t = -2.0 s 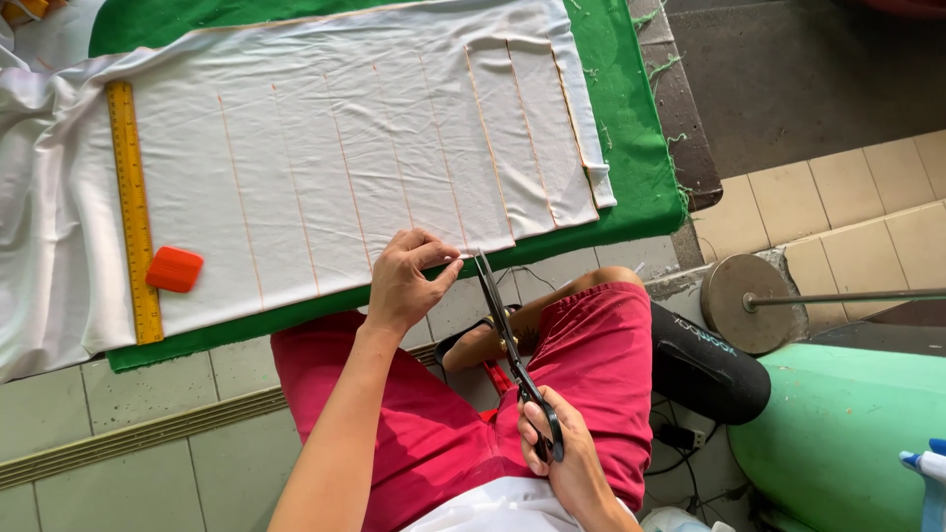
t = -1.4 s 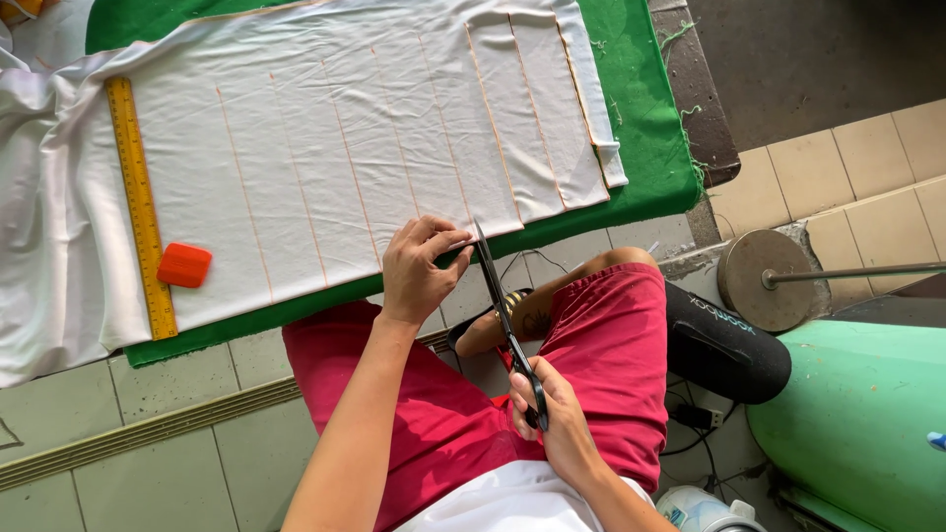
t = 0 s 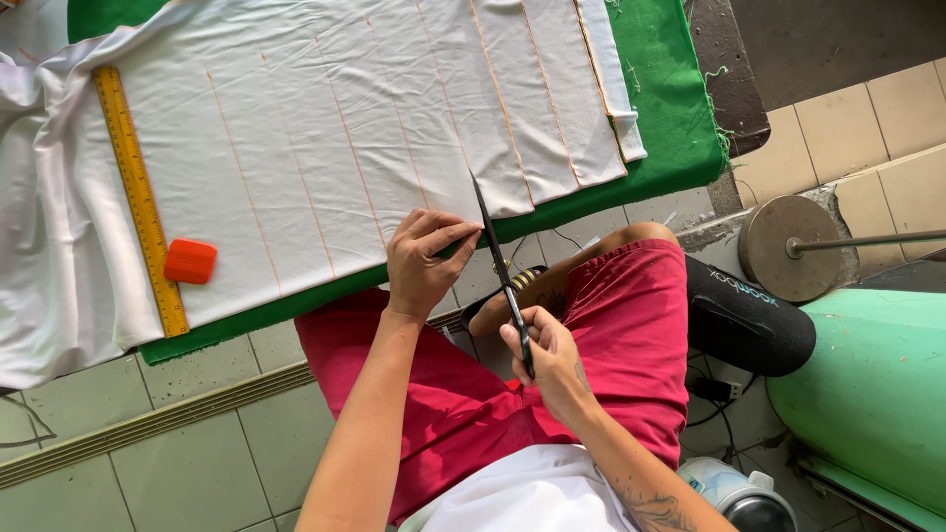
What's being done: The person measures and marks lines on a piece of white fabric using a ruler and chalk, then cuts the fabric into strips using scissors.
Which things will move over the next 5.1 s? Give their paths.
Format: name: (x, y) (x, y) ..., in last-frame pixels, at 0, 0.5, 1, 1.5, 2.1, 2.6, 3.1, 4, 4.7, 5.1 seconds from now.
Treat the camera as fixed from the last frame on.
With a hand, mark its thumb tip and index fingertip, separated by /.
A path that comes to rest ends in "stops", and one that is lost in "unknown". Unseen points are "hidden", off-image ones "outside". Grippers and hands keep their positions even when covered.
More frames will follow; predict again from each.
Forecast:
black scissors: (503, 275) (492, 241) (484, 213) (479, 187) (470, 161) (466, 143) (465, 134) (451, 89) (443, 82) (470, 112)
right hand: (503, 327)/(505, 330) (492, 293)/(496, 296) (482, 262)/(486, 270) (479, 229)/(482, 241) (468, 199)/(474, 216) (465, 182)/(471, 198) (461, 172)/(470, 190) (452, 126)/(461, 145) (438, 119)/(464, 139) (480, 138)/(482, 170)

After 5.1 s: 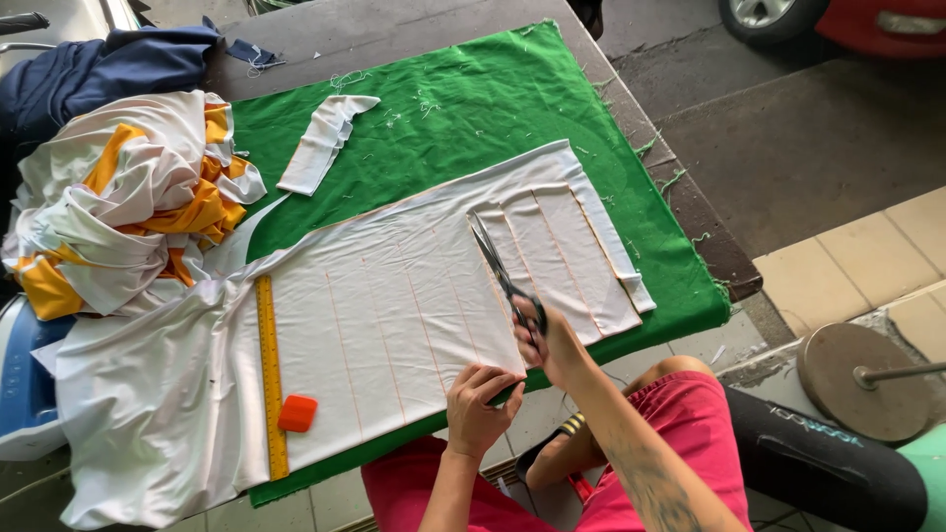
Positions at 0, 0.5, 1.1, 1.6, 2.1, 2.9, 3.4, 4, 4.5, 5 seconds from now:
black scissors: (506, 281) (556, 477) (538, 471) (512, 439) (511, 440) (497, 398) (494, 388) (490, 364) (482, 341) (470, 323)
left hand: (522, 380)/(524, 377) (476, 393)/(475, 387) (487, 393)/(484, 381) (486, 385)/(484, 382) (485, 387)/(487, 384) (482, 390)/(485, 386) (481, 391)/(486, 388) (483, 402)/(487, 388) (472, 398)/(484, 397) (467, 404)/(483, 395)
right hand: (515, 299)/(518, 322) (581, 527)/outside (559, 519)/outside (521, 493)/(516, 496) (513, 495)/(521, 501) (498, 449)/(505, 456) (491, 436)/(499, 441) (488, 417)/(493, 418) (488, 393)/(488, 394) (466, 363)/(476, 373)

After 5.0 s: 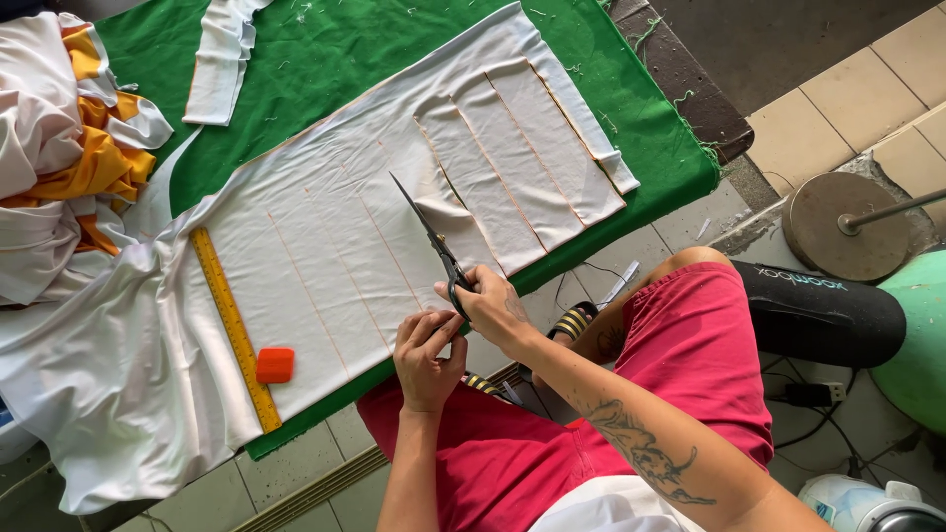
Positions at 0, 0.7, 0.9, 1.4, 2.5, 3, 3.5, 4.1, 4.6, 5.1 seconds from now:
black scissors: (439, 244) (431, 231) (434, 236) (427, 220) (410, 198) (422, 206) (563, 324) (567, 350) (522, 398) (510, 405)
left hand: (452, 329)/(467, 317) (449, 333)/(471, 317) (450, 332)/(470, 317) (449, 335)/(471, 317) (450, 339)/(470, 321) (449, 340)/(470, 321) (556, 433)/(543, 440) (542, 451)/(549, 444) (433, 340)/(427, 324) (433, 329)/(429, 323)
right hand: (443, 288)/(457, 296) (432, 275)/(449, 282) (438, 280)/(451, 285) (428, 265)/(443, 270) (412, 232)/(427, 245) (427, 236)/(440, 247) (585, 390)/(595, 379) (591, 407)/(590, 402) (562, 439)/(548, 456) (540, 448)/(534, 456)

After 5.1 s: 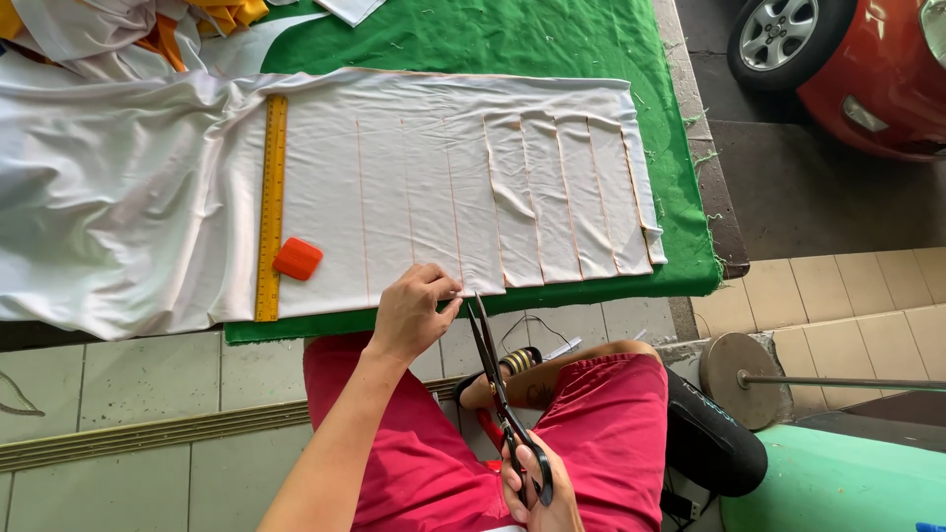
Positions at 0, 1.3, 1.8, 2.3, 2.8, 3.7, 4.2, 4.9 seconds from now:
black scissors: (501, 398) (473, 352) (470, 321) (468, 300) (467, 301) (464, 269) (463, 265) (461, 247)
right hand: (520, 445)/(504, 453) (470, 406)/(469, 414) (467, 375)/(467, 382) (469, 346)/(466, 356) (467, 348)/(464, 358) (453, 308)/(451, 320) (454, 306)/(452, 313) (450, 281)/(452, 294)

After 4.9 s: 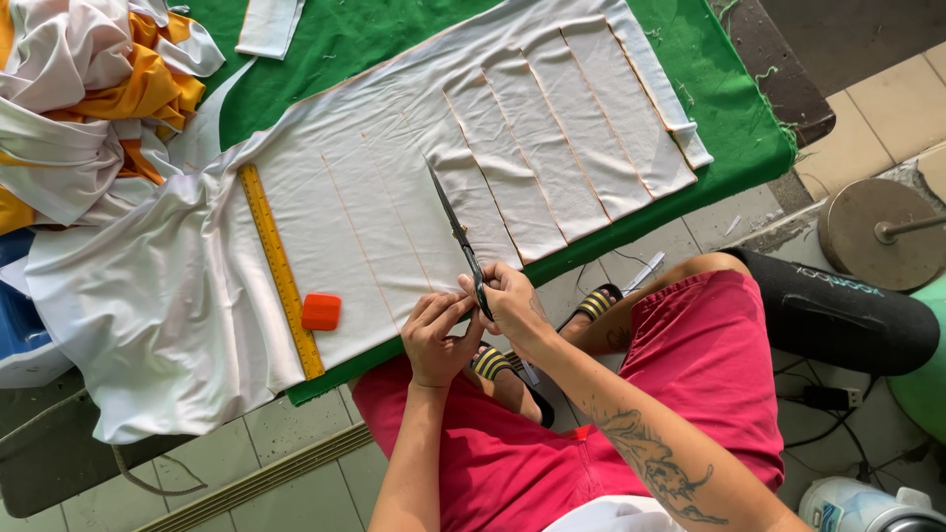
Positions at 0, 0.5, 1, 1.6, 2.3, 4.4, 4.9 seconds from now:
black scissors: (461, 236) (448, 216) (446, 207) (441, 200) (439, 189) (699, 283) (752, 323)
right hand: (461, 276)/(471, 286) (445, 248)/(457, 264) (446, 240)/(458, 255) (441, 236)/(462, 251) (437, 224)/(461, 238) (682, 309)/(688, 317) (734, 342)/(739, 343)

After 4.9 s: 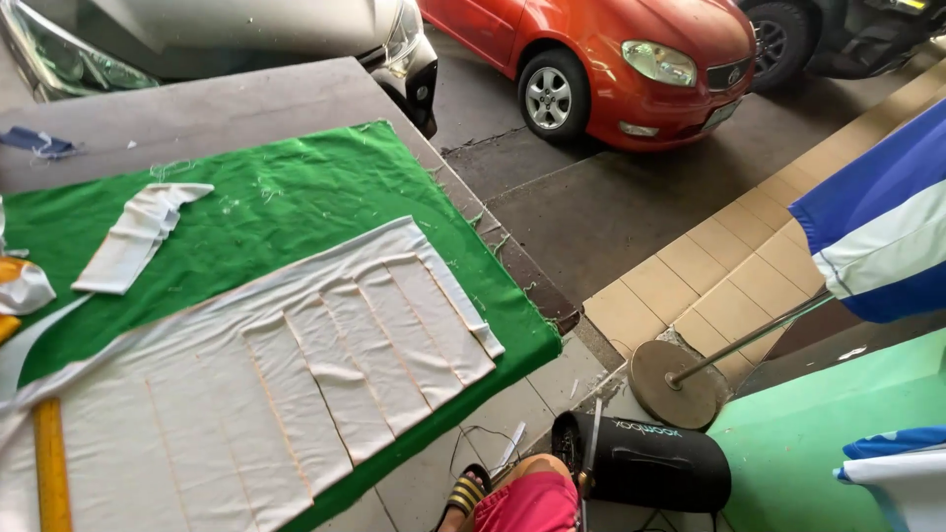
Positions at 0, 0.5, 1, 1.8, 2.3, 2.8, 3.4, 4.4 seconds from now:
black scissors: (587, 479) (575, 497) outside outside outside outside outside outside
right hand: (578, 501)/(583, 502) outside outside outside outside outside outside outside

